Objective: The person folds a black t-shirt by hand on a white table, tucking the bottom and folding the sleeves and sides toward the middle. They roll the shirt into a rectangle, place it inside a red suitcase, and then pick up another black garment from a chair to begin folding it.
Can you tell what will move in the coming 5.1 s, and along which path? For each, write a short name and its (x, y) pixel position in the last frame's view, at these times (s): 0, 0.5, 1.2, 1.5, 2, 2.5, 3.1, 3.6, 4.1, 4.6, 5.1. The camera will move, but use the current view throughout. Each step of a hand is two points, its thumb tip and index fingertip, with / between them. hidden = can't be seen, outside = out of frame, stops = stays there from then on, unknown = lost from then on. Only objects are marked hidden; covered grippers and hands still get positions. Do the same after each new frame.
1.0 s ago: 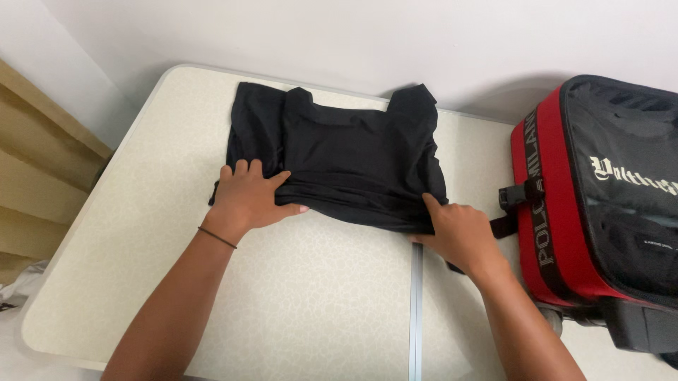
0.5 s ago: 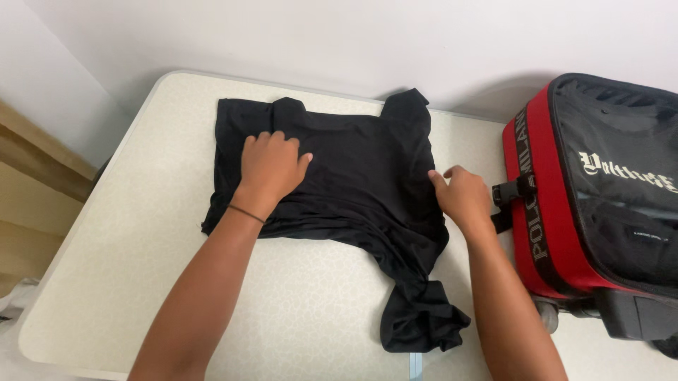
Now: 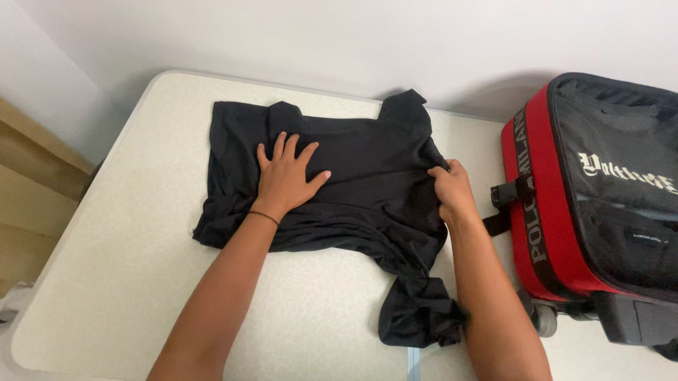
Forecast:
black t-shirt: (341, 188) (328, 221) (325, 217) (327, 227) (330, 246) (333, 243) (327, 262) (331, 286) (331, 281) (325, 269) (323, 267)
left hand: (328, 175)/(314, 145) (317, 239)/(289, 181) (281, 143)/(252, 136) (281, 156)/(255, 150) (285, 176)/(257, 159) (282, 176)/(257, 161) (283, 188)/(253, 170) (285, 210)/(256, 188) (371, 147)/(360, 123) (379, 108)/(366, 100) (349, 96)/(345, 88)
right hand: (430, 169)/(431, 165) (443, 185)/(463, 171) (377, 145)/(397, 137) (379, 178)/(397, 156) (380, 186)/(428, 159) (405, 128)/(413, 121) (401, 165)/(427, 147) (395, 190)/(418, 161) (383, 184)/(386, 158) (382, 162)/(396, 134) (392, 165)/(405, 161)

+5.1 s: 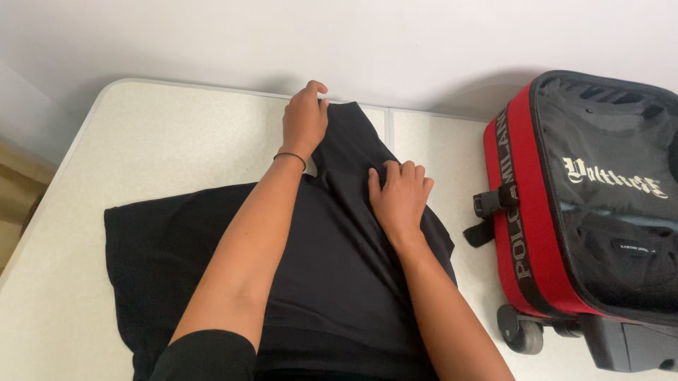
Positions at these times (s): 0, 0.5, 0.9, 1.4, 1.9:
black t-shirt: (305, 284) (310, 287) (312, 287) (319, 286) (309, 292)
left hand: (325, 100)/(321, 91) (352, 125)/(348, 105) (391, 143)/(391, 141) (398, 144)/(396, 125) (342, 189)/(335, 186)
right hand: (374, 172)/(387, 167) (409, 201)/(420, 202) (431, 170)/(449, 172) (437, 160)/(446, 165) (433, 174)/(441, 167)

